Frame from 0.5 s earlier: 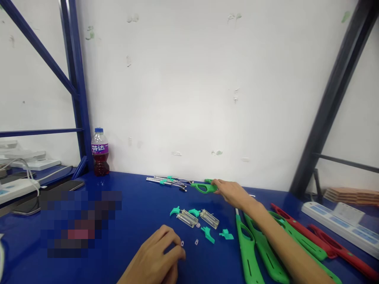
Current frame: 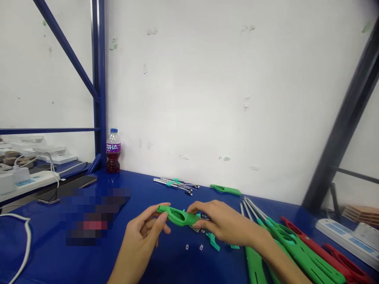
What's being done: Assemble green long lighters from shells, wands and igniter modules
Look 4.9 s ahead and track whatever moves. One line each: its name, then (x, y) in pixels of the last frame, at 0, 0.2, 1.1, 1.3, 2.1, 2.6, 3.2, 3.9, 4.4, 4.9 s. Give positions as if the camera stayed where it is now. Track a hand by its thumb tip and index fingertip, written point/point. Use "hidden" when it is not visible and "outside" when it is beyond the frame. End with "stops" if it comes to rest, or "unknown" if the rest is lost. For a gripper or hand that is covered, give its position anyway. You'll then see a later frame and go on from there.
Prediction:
green lighter shell half (inner side up): (179, 219) (180, 221) (186, 216) (187, 219) (201, 277) (208, 279) (207, 276) (202, 283) stops
green lighter shell half (cover): (182, 215) (182, 217) (193, 201) (207, 190) (220, 204) (221, 204) (216, 203) (219, 205) stops
left hand: (170, 212)/(170, 205) (170, 211)/(170, 207) (167, 214)/(170, 207) (166, 215)/(170, 208) (186, 241)/(188, 249) (175, 259)/(172, 272) (170, 261)/(175, 263) (164, 245)/(174, 235) (158, 231)/(166, 212) (154, 223)/(164, 212)
right hand: (194, 226)/(188, 218) (194, 222)/(188, 219) (204, 205)/(195, 197) (214, 197)/(208, 189) (225, 209)/(224, 202) (222, 207)/(221, 200) (215, 206)/(214, 198) (191, 197)/(190, 189) (175, 194)/(175, 187) (173, 191)/(173, 183)

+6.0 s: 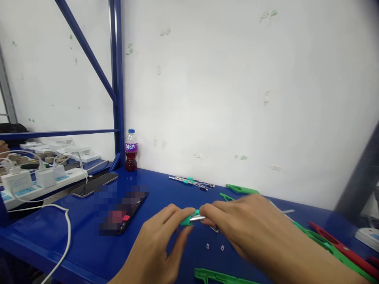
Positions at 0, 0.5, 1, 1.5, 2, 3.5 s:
green lighter shell half (inner side up): (224, 278) (224, 278) (224, 278) (224, 278) (224, 278) outside
metal wand with teal collar and wired igniter: (189, 220) (190, 226) (206, 239) (212, 253) (210, 251) (194, 268)
left hand: (186, 225)/(199, 211) (187, 234)/(200, 217) (197, 241)/(209, 241) (200, 253)/(219, 253) (208, 252)/(217, 255) (186, 265)/(190, 280)

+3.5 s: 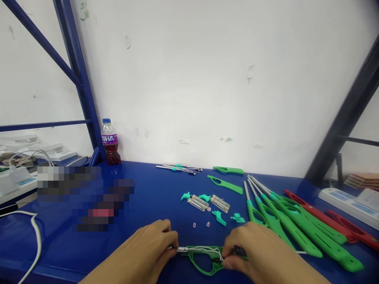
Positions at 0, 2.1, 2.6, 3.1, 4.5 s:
green lighter shell half (inner side up): (214, 260) (212, 249) (215, 246) (229, 261) (229, 261)
metal wand with teal collar and wired igniter: (179, 249) (181, 243) (184, 243) (178, 250) (178, 250)
right hand: (231, 262)/(222, 266) (233, 264)/(220, 261) (236, 263)/(220, 261) (230, 226)/(228, 235) (225, 204)/(226, 203)

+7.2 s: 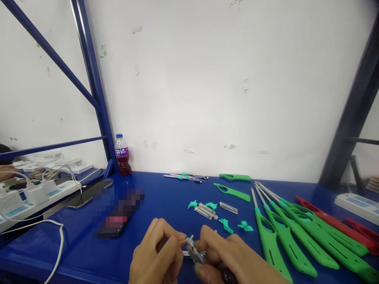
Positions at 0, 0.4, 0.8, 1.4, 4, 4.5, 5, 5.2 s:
green lighter shell half (inner side up): (214, 267) (214, 267) (214, 267) (214, 267) (229, 262) (230, 264) stops
metal wand with teal collar and wired igniter: (185, 253) (185, 253) (185, 253) (185, 253) (195, 249) (190, 251) stops
clear lighter fuel tank: (205, 240) (205, 242) (201, 245) (195, 232) (179, 227) stops
teal plastic trigger: (226, 226) (226, 226) (226, 226) (226, 226) hidden hidden (203, 266) (207, 266)

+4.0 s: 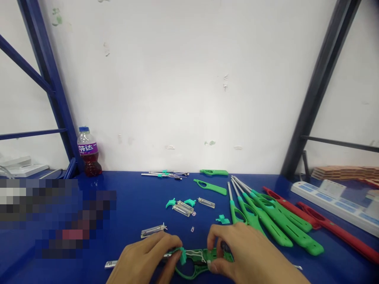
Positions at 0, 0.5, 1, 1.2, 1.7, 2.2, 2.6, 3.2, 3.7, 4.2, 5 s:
metal wand with teal collar and wired igniter: (166, 255) (162, 257) (160, 259) (161, 259) (159, 258) (157, 256) (158, 255) (158, 254) (159, 257) stops
teal plastic trigger: hidden hidden (177, 269) (181, 269) (188, 264) (190, 261) stops
right hand: (218, 268)/(210, 255) (216, 277)/(209, 263) (211, 266)/(208, 264) (210, 267)/(207, 265) (207, 266)/(205, 263) (204, 266)/(202, 265) (203, 272)/(202, 267) (207, 275)/(204, 271) (206, 268)/(207, 268) (204, 268)/(205, 269) (205, 262)/(204, 268)

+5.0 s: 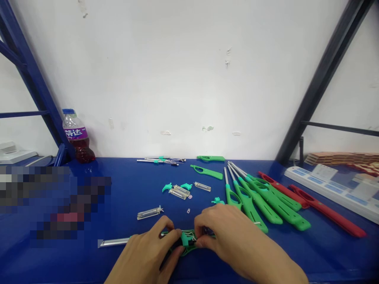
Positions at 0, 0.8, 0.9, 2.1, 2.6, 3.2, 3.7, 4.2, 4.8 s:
left hand: (174, 239)/(182, 243) (173, 239)/(181, 243) (173, 239)/(181, 243) (172, 242)/(180, 241) (171, 238)/(180, 240) (171, 238)/(180, 239) (172, 237)/(183, 231) (172, 237)/(182, 236) (172, 239)/(182, 240)
right hand: (200, 240)/(199, 245) (202, 234)/(196, 244) (202, 232)/(195, 242) (200, 237)/(197, 241) (206, 231)/(201, 244) (200, 236)/(193, 237) (199, 237)/(188, 232) (198, 233)/(194, 240) (199, 234)/(195, 246)

